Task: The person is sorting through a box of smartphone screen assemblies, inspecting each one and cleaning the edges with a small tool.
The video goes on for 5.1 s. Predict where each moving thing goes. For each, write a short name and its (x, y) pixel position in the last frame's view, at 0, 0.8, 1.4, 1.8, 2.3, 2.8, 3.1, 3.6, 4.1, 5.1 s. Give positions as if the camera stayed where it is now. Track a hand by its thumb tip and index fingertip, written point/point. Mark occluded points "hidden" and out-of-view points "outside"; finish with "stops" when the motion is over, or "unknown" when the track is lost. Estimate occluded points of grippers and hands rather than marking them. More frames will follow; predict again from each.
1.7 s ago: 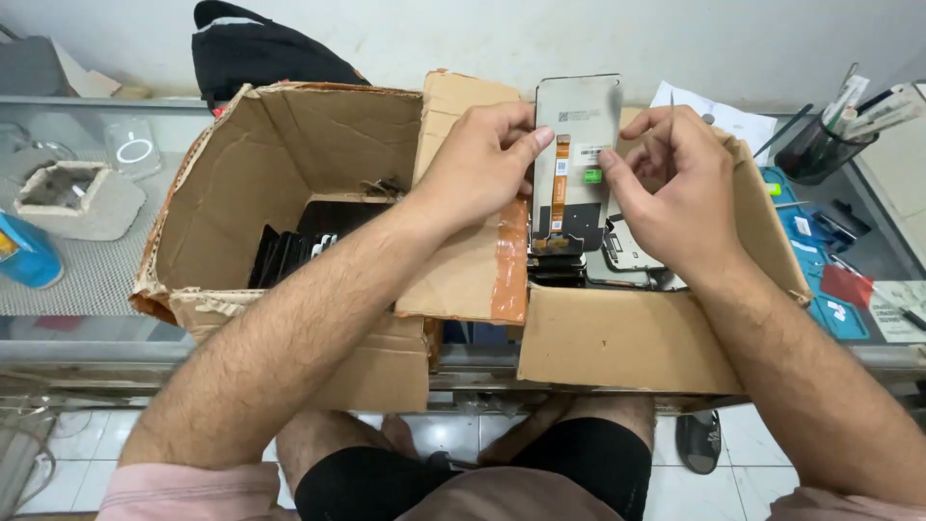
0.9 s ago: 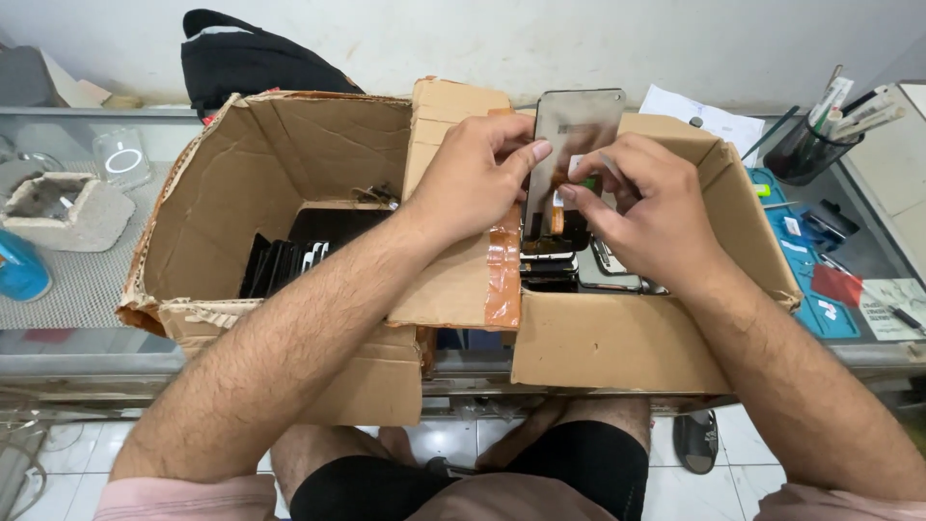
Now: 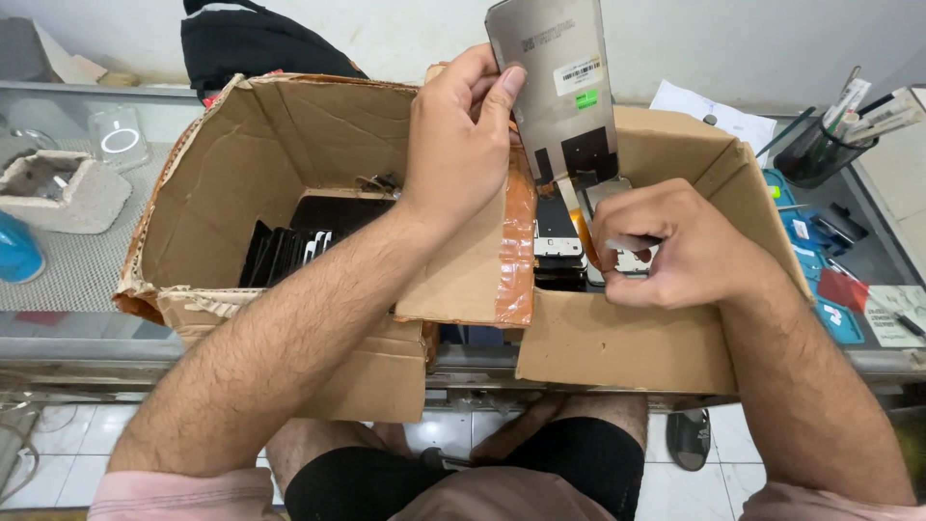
silver-backed phone screen with green sticker: (557, 90) (676, 152) (690, 218) (683, 224) (696, 223) (692, 234) (680, 237) stops
black-backed phone screen with silver top plate: (339, 214) (339, 214) (339, 214) (339, 214) (339, 214) (339, 214) (339, 214) (339, 214) (339, 214) (373, 224)
thin flat metal pry tool: hidden (772, 131) (719, 192) (692, 199) (689, 212) (686, 223) (700, 226) (729, 231) (610, 262) (569, 251)
left hand: (518, 71)/(500, 111) (530, 220)/(490, 121) (410, 232)/(393, 230) (408, 232)/(390, 234) (407, 230)/(391, 228) (402, 236)/(395, 229) (406, 231)/(400, 224) (406, 233)/(401, 228) (376, 249)/(380, 242) (350, 238)/(341, 213)
right hand: (606, 274)/(620, 277) (705, 164)/(706, 151) (708, 219)/(723, 243) (684, 222)/(692, 209) (711, 217)/(736, 225) (736, 240)/(727, 249) (715, 269)/(713, 265) (739, 242)/(760, 242) (614, 282)/(641, 270) (580, 264)/(588, 277)

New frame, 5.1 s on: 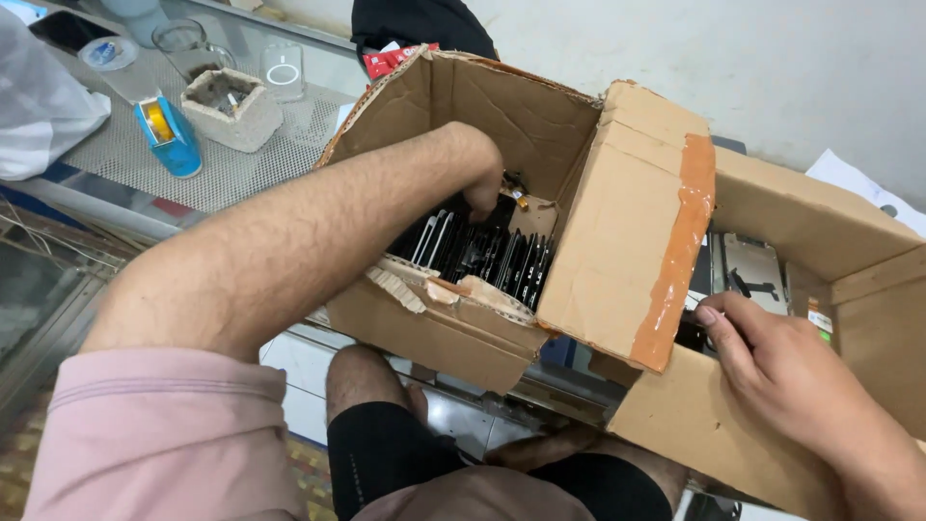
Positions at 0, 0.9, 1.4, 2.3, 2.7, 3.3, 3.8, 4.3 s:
black-backed phone screen with silver top plate: (492, 213) (489, 203) (565, 72) (732, 255) (764, 289) (856, 275) (908, 290) (830, 332)
thin flat metal pry tool: (697, 301) (695, 304) (752, 280) (868, 298) outside outside outside (807, 266)
phone screen with metal backplate and black cables: (752, 278) (752, 278) (752, 278) (752, 278) (752, 278) (752, 278) (752, 278) (789, 334)
left hand: (475, 221)/(469, 195) (480, 198)/(474, 175) (515, 74)/(515, 63) (659, 228)/(688, 198) (690, 234)/(718, 165) (742, 244)/(775, 198) (527, 213)/(534, 174) (506, 217)/(503, 191)
right hand: (709, 319)/(708, 333) (707, 321)/(702, 331) (762, 295)/(753, 305) (797, 299)/(787, 284) (866, 288)/(850, 277) outside outside (852, 285)/(811, 286)

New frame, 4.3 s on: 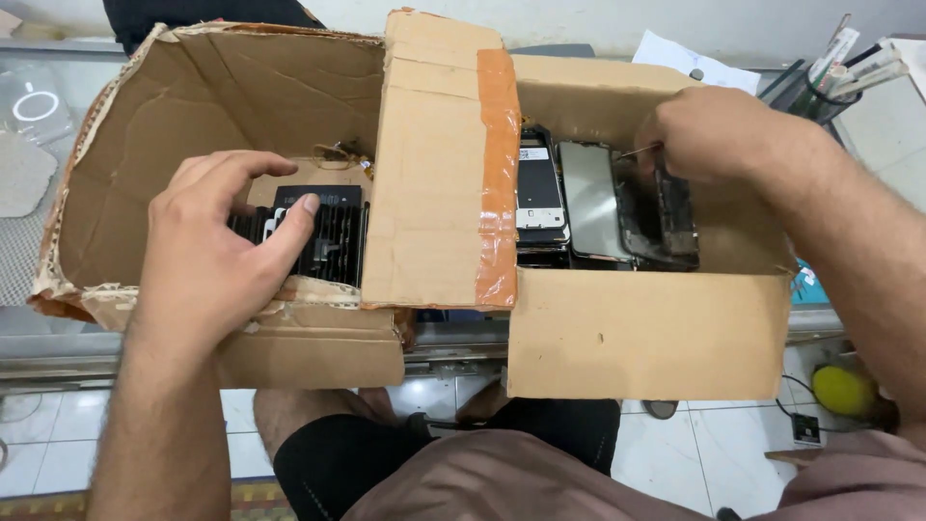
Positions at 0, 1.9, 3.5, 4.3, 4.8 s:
notched silver phone screen with orange flex cable: hidden hidden (592, 49) (641, 136) (608, 112)
thin flat metal pry tool: (639, 151) hidden hidden (684, 319) (654, 280)
left hand: (306, 204)/(294, 176) (254, 218)/(248, 186) (569, 32)/(613, 20) (573, 247)/(554, 189) (573, 155)/(585, 108)
right hand: (677, 157)/(649, 168) (648, 290)/(665, 273) (709, 202)/(747, 136) (658, 267)/(671, 247) (628, 241)/(642, 219)

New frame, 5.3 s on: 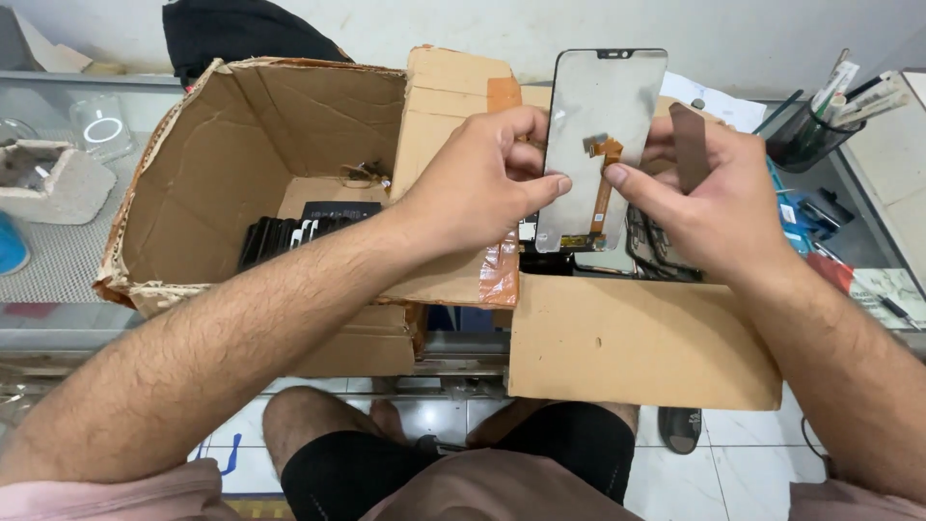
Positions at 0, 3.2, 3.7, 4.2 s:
notched silver phone screen with orange flex cable: (600, 151) (648, 212) stops
black phone screen with white QR label: hidden (212, 261) (205, 223) (433, 128)
thin flat metal pry tool: (690, 146) hidden hidden (722, 233)
left hand: (571, 183)/(563, 167) (195, 217)/(187, 178) (199, 199)/(147, 202) (319, 61)/(306, 57)

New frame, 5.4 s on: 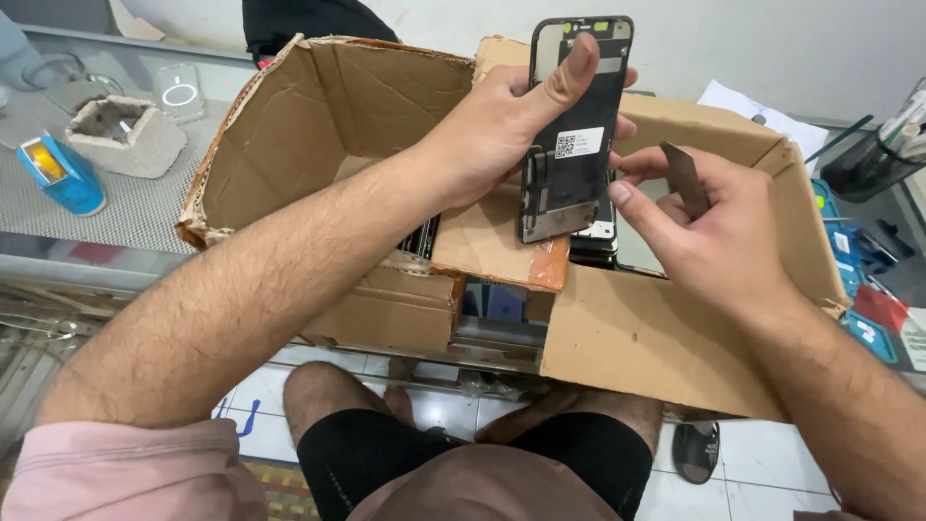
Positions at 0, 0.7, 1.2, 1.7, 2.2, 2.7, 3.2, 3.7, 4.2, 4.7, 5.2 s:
black phone screen with white QR label: (574, 130) (605, 156) (600, 147) (587, 142) stops
thin flat metal pry tool: (684, 179) (692, 199) (669, 192) (588, 246) (579, 228) hidden hidden hidden hidden hidden hidden
left hand: (587, 48)/(638, 89) (571, 158)/(559, 170) (558, 153)/(566, 148) (551, 152)/(557, 150) stops
right hand: (617, 186)/(615, 179) (629, 213)/(634, 213) (611, 206)/(612, 202) (565, 254)/(576, 201) (568, 211)/(555, 201) (577, 211)/(551, 207) (591, 204)/(551, 212) (584, 210)/(555, 207) (573, 222)/(554, 208) (577, 209)/(553, 209) (577, 215)/(551, 216)

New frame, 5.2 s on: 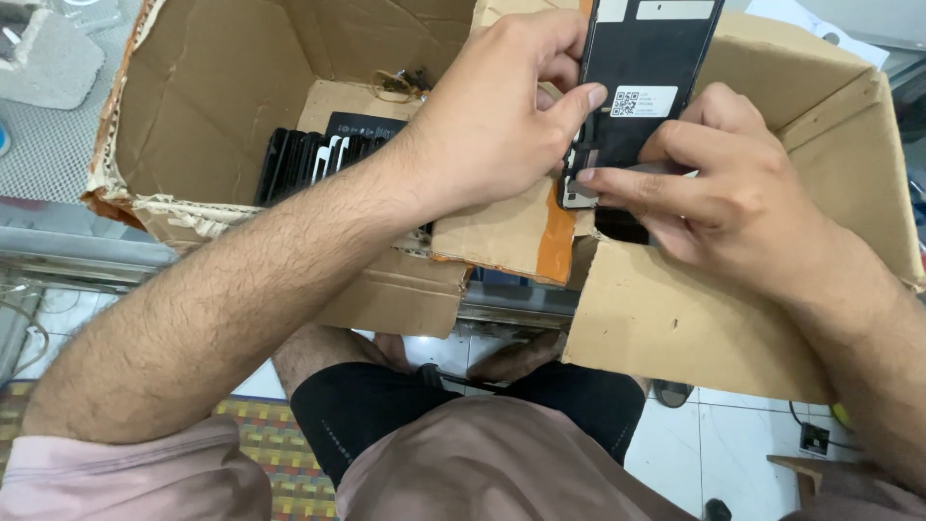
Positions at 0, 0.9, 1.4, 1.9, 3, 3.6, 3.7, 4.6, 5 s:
black phone screen with white QR label: (645, 78) (643, 81) (637, 71) (623, 67) (626, 67) (639, 67) (637, 69) (654, 74) (821, 123)
thin flat metal pry tool: hidden hidden (616, 192) (624, 236) (734, 299) (924, 140) (912, 137) (790, 105) (918, 106)
left hand: (596, 91)/(600, 90) (594, 93)/(596, 94) (596, 80)/(601, 82) (586, 79)/(575, 95) (593, 74)/(597, 78) (598, 80)/(613, 75) (598, 83)/(610, 78) (618, 83)/(633, 64) (510, 159)/(497, 122)
right hand: (617, 177)/(587, 179) (631, 170)/(582, 178) (587, 216)/(606, 169) (577, 194)/(586, 178) (678, 238)/(696, 229) (788, 136)/(810, 133) (797, 132)/(823, 135) (694, 123)/(678, 119) (871, 135)/(880, 135)

